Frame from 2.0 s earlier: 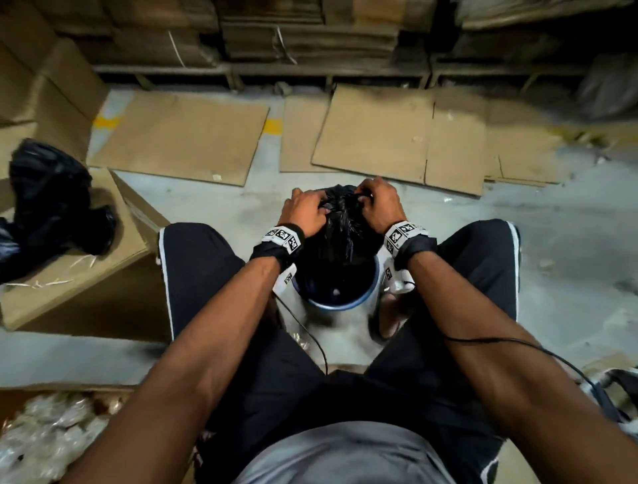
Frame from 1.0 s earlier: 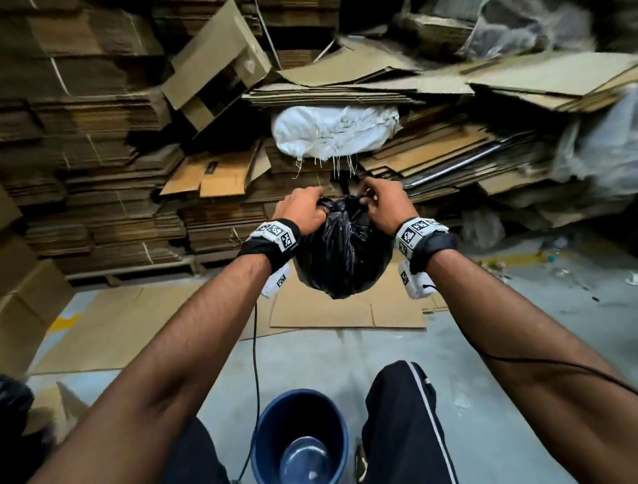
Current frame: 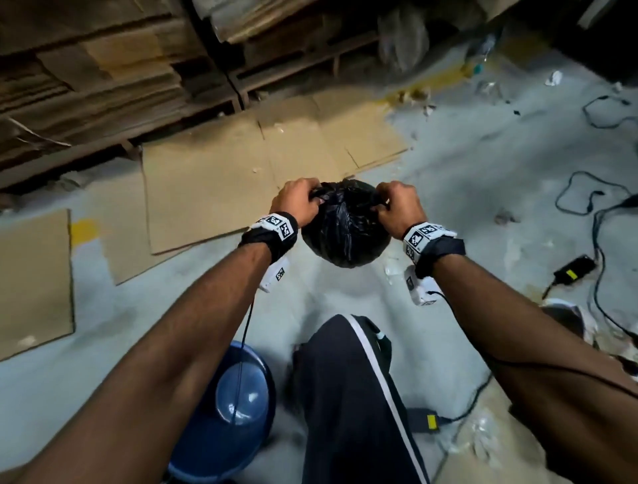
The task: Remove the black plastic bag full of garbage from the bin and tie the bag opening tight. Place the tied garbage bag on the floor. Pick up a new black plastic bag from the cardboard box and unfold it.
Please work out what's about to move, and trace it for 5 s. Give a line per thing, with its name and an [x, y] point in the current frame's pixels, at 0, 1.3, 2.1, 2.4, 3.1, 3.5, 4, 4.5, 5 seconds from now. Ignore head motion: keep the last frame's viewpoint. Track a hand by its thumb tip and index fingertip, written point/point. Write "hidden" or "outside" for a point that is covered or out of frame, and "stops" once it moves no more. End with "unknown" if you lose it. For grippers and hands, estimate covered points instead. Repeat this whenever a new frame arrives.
full tied black garbage bag: [346, 224] [351, 258] [345, 260] stops
left hand: [319, 200]/[321, 194] [330, 258]/[327, 255] [282, 230]/[279, 220] [130, 222]/[121, 210] outside outside outside outside unknown
right hand: [380, 209]/[375, 203] [376, 262]/[377, 252] [358, 220]/[358, 211] [225, 179]/[223, 167] outside outside outside outside unknown

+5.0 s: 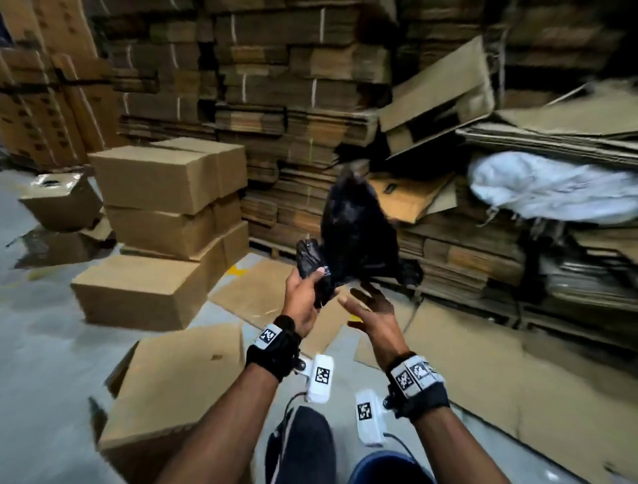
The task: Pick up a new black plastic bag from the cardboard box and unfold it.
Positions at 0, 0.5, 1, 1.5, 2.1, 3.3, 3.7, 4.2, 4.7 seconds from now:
empty black plastic bag: [354, 237] [454, 303] [454, 458] [458, 452] [457, 470] [466, 425] [474, 431] [489, 419] [468, 420]
left hand: [323, 273]/[322, 265] [454, 354]/[449, 346] outside/[416, 477] [421, 457]/[422, 454] [442, 460]/[439, 454] [439, 436]/[417, 430] [405, 458]/[414, 441] [422, 441]/[420, 438] [425, 454]/[419, 443]
right hand: [341, 300]/[358, 280] [445, 361]/[476, 308] [449, 467]/[446, 456] [471, 434]/[462, 432] [510, 437]/[504, 475] [443, 441]/[453, 441] [455, 433]/[449, 435] [442, 440]/[447, 438] [441, 444]/[442, 439]

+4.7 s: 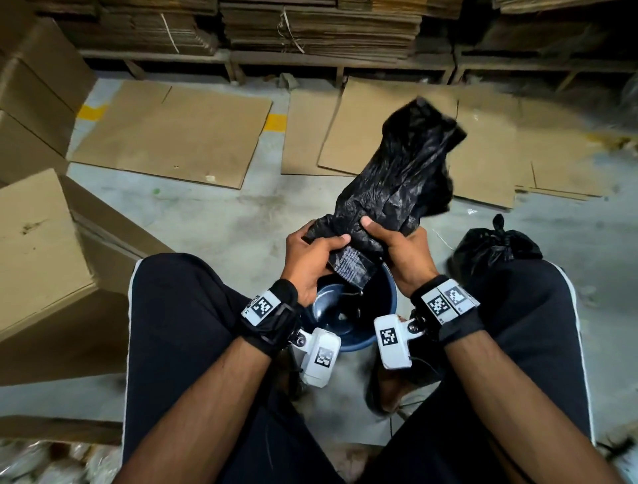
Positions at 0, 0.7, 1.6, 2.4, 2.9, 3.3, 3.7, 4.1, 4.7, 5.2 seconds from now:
empty black plastic bag: [394, 185] [387, 186] [388, 201] [363, 207] [345, 212] [351, 207] [364, 200] [381, 188] [379, 178] [386, 123]
left hand: [348, 240]/[341, 231] [347, 265]/[349, 249] [342, 269]/[344, 258] [350, 226]/[347, 230] [337, 219]/[334, 211] [329, 224]/[329, 205] [337, 208]/[326, 198] [371, 238]/[364, 188] [381, 123]/[387, 22] [401, 18]/outside
right hand: [366, 223]/[368, 217] [375, 206]/[388, 205] [375, 215]/[393, 205] [358, 238]/[363, 227] [355, 237]/[360, 225] [359, 233]/[365, 220] [433, 185]/[413, 192] [407, 153]/[415, 150] [423, 94]/[410, 93] [466, 59]/[443, 48]

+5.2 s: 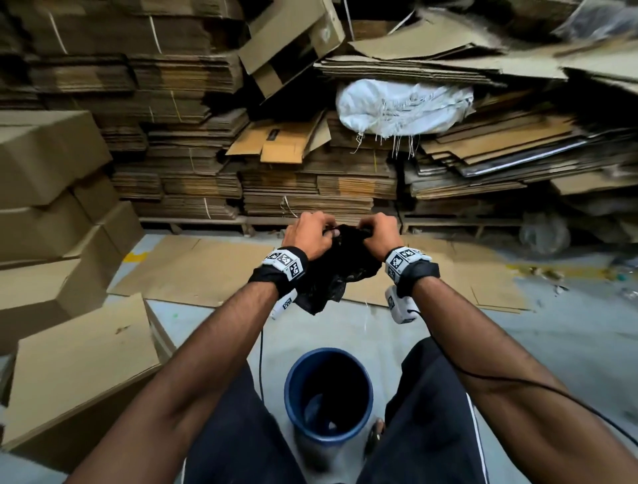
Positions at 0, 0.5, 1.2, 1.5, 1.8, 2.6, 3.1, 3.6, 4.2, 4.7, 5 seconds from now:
empty black plastic bag: [337, 264] [328, 263] [330, 274] [329, 268] [327, 265] [322, 280] [321, 278] [330, 283] [325, 276] [327, 282] [328, 298]
left hand: [336, 229]/[334, 222] [320, 232]/[326, 227] [332, 250]/[329, 232] [316, 236]/[321, 232] [332, 233]/[336, 229] [333, 245]/[332, 226] [335, 247]/[334, 227] [308, 230]/[313, 222] [293, 244]/[289, 236] [285, 268]/[305, 265] [293, 279]/[305, 274]
right hand: [367, 239]/[357, 235] [370, 241]/[355, 233] [372, 249]/[361, 243] [379, 246]/[365, 240] [367, 242]/[353, 238] [369, 243]/[355, 238] [363, 244]/[352, 240] [373, 253]/[372, 251] [367, 234]/[375, 240] [381, 258]/[373, 241] [379, 269]/[374, 264]

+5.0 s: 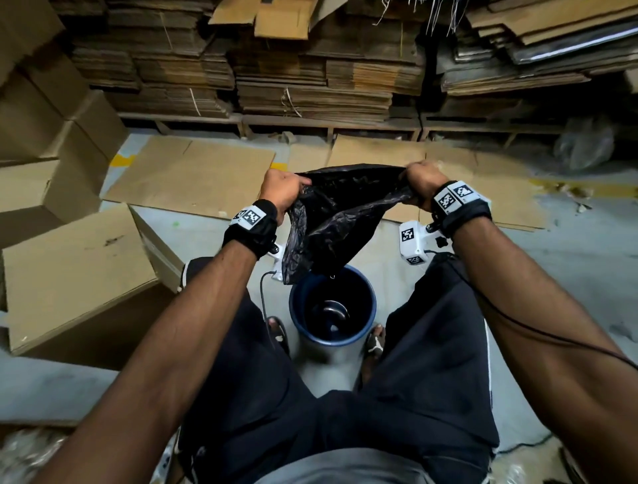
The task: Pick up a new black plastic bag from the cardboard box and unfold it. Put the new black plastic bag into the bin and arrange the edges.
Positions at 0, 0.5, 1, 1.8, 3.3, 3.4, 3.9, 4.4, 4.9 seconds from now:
empty black plastic bag: [339, 215] [339, 221] [338, 244] [342, 195] [354, 223] [353, 234] [339, 262] [339, 267] [337, 286]
left hand: [298, 192]/[313, 186] [303, 205]/[304, 199] [305, 234]/[313, 228] [295, 161]/[308, 156] [324, 203]/[321, 202] [325, 211]/[319, 210] [320, 262]/[311, 249] [317, 268]/[313, 245] [314, 283]/[321, 273]
right hand: [403, 182]/[397, 176] [400, 176]/[396, 177] [391, 203]/[385, 202] [421, 168]/[398, 161] [431, 186]/[423, 195] [425, 197]/[414, 206] [393, 244]/[376, 244] [386, 252]/[371, 244] [377, 279]/[360, 267]

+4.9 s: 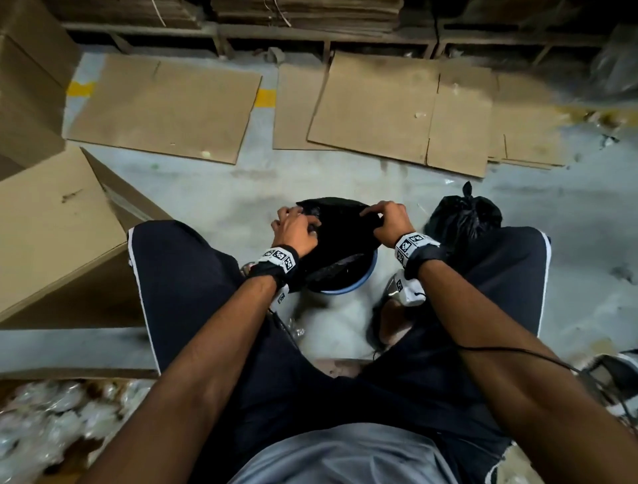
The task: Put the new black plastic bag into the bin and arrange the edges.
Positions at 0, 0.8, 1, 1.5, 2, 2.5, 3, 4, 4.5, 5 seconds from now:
empty black plastic bag: [336, 239] [333, 241] [335, 246] [333, 248] [329, 245] [329, 249] [331, 253] [343, 252] [336, 248] [331, 248]
left hand: [311, 237]/[318, 225] [308, 240]/[292, 213] [299, 256]/[294, 218] [306, 241]/[309, 230] [320, 207]/[327, 201] [316, 202]/[323, 199] [320, 208]/[329, 211] [357, 214]/[366, 220] [340, 208]/[348, 213] [364, 234]/[361, 221]
right hand: [380, 232]/[362, 219] [370, 251]/[373, 210] [370, 263]/[378, 218] [364, 238]/[364, 223] [343, 201]/[343, 197] [341, 202]/[339, 204] [352, 206]/[348, 209] [373, 228]/[372, 224] [375, 232]/[374, 224] [375, 249]/[379, 239]

